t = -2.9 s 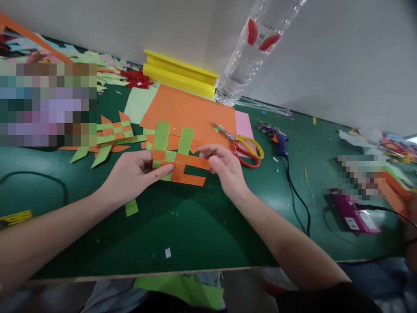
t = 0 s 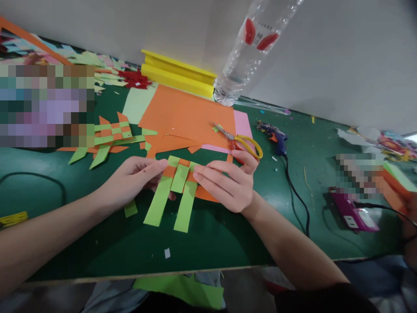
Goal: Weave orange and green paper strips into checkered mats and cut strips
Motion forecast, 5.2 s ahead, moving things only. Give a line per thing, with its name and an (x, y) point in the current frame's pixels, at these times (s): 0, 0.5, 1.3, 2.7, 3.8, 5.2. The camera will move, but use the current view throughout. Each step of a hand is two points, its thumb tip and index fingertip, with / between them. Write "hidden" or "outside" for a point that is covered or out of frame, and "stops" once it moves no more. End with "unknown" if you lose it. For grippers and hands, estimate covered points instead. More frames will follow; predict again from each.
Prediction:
orange and green woven paper mat: (179, 181) (169, 162) (166, 153) (163, 150) (164, 151) (168, 155)
scissors with yellow and red handles: (238, 143) (238, 143) (243, 134) (207, 166) (211, 162) (206, 167)
left hand: (171, 163)/(173, 181) (162, 153)/(159, 160) (159, 151)/(158, 155) (157, 146)/(154, 147) (158, 151)/(154, 154) (161, 154)/(158, 150)
right hand: (201, 174)/(199, 183) (229, 148)/(219, 142) (242, 146)/(248, 136) (213, 177)/(214, 157) (217, 172)/(219, 153) (213, 175)/(212, 157)

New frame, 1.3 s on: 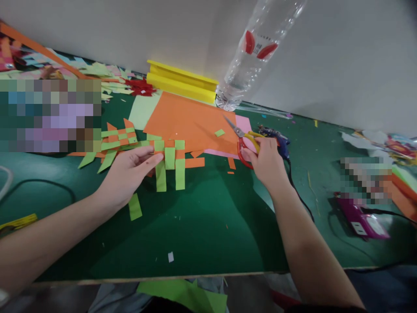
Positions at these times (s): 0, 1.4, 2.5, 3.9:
scissors with yellow and red handles: (245, 139) (210, 170) (214, 167) (209, 171)
right hand: (245, 150)/(250, 141) (215, 181)/(217, 162) (219, 176)/(222, 157) (215, 179)/(214, 162)

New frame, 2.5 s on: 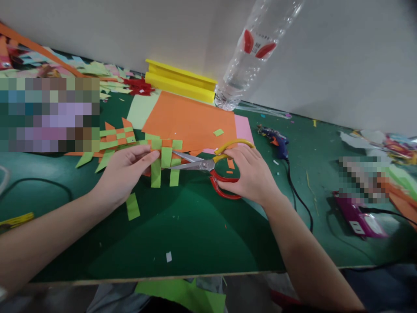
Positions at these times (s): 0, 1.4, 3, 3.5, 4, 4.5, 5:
orange and green woven paper mat: (166, 156) (170, 159) (160, 143) (169, 156) (165, 152) (165, 153) (166, 155)
left hand: (161, 156)/(157, 158) (164, 158)/(160, 154) (148, 148)/(157, 144) (160, 154)/(155, 151) (158, 151)/(150, 148) (157, 152)/(150, 149) (160, 155)/(153, 150)
right hand: (218, 175)/(220, 157) (214, 179)/(213, 161) (217, 175)/(220, 155) (215, 173)/(220, 157) (216, 172)/(218, 156) stops

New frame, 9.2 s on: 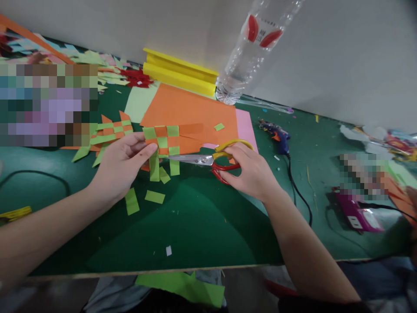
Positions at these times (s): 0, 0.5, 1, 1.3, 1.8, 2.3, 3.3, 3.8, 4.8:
orange and green woven paper mat: (163, 145) (164, 146) (165, 147) (166, 147) (166, 148) (168, 150) (167, 149) (164, 145) (172, 148)
left hand: (157, 146)/(153, 140) (157, 148)/(152, 145) (161, 149)/(156, 144) (161, 149)/(156, 143) (159, 149)/(154, 140) (161, 151)/(156, 142) (160, 150)/(155, 141) (159, 147)/(154, 145) (164, 151)/(154, 147)
right hand: (220, 168)/(219, 155) (218, 169)/(218, 155) (219, 168)/(217, 154) (220, 167)/(218, 155) (219, 169)/(218, 155) (217, 170)/(216, 156) (220, 168)/(217, 157) (221, 169)/(224, 151) (214, 174)/(216, 156)

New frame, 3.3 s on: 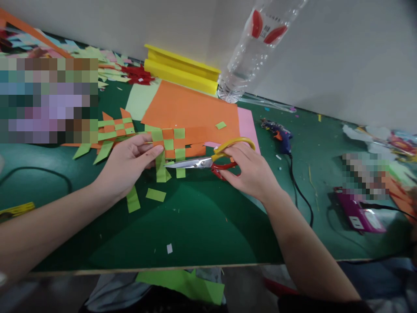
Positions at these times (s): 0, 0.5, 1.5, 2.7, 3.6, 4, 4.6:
scissors with yellow and red handles: (212, 162) (219, 154) (210, 163) (208, 165) (216, 158) (209, 165) (210, 164)
left hand: (162, 148)/(156, 139) (161, 145)/(155, 142) (166, 149)/(155, 145) (166, 156)/(161, 149) (165, 148)/(158, 147) (166, 155)/(163, 150) (168, 155)/(165, 154)
right hand: (221, 167)/(219, 156) (223, 168)/(226, 149) (215, 173)/(218, 154) (216, 175)/(216, 155) (219, 170)/(223, 149) (214, 174)/(216, 154) (215, 175)/(217, 154)

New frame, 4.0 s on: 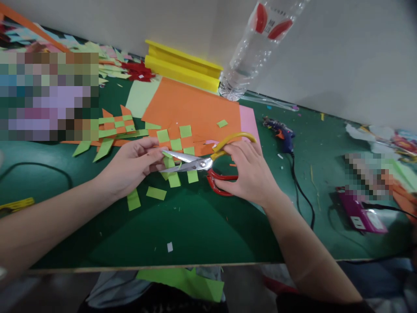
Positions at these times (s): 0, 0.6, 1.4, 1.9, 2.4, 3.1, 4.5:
left hand: (167, 153)/(163, 148) (168, 153)/(166, 152) (172, 154)/(171, 158) (171, 154)/(172, 155) (171, 153)/(169, 154) (171, 152)/(168, 154) (170, 148)/(169, 149)

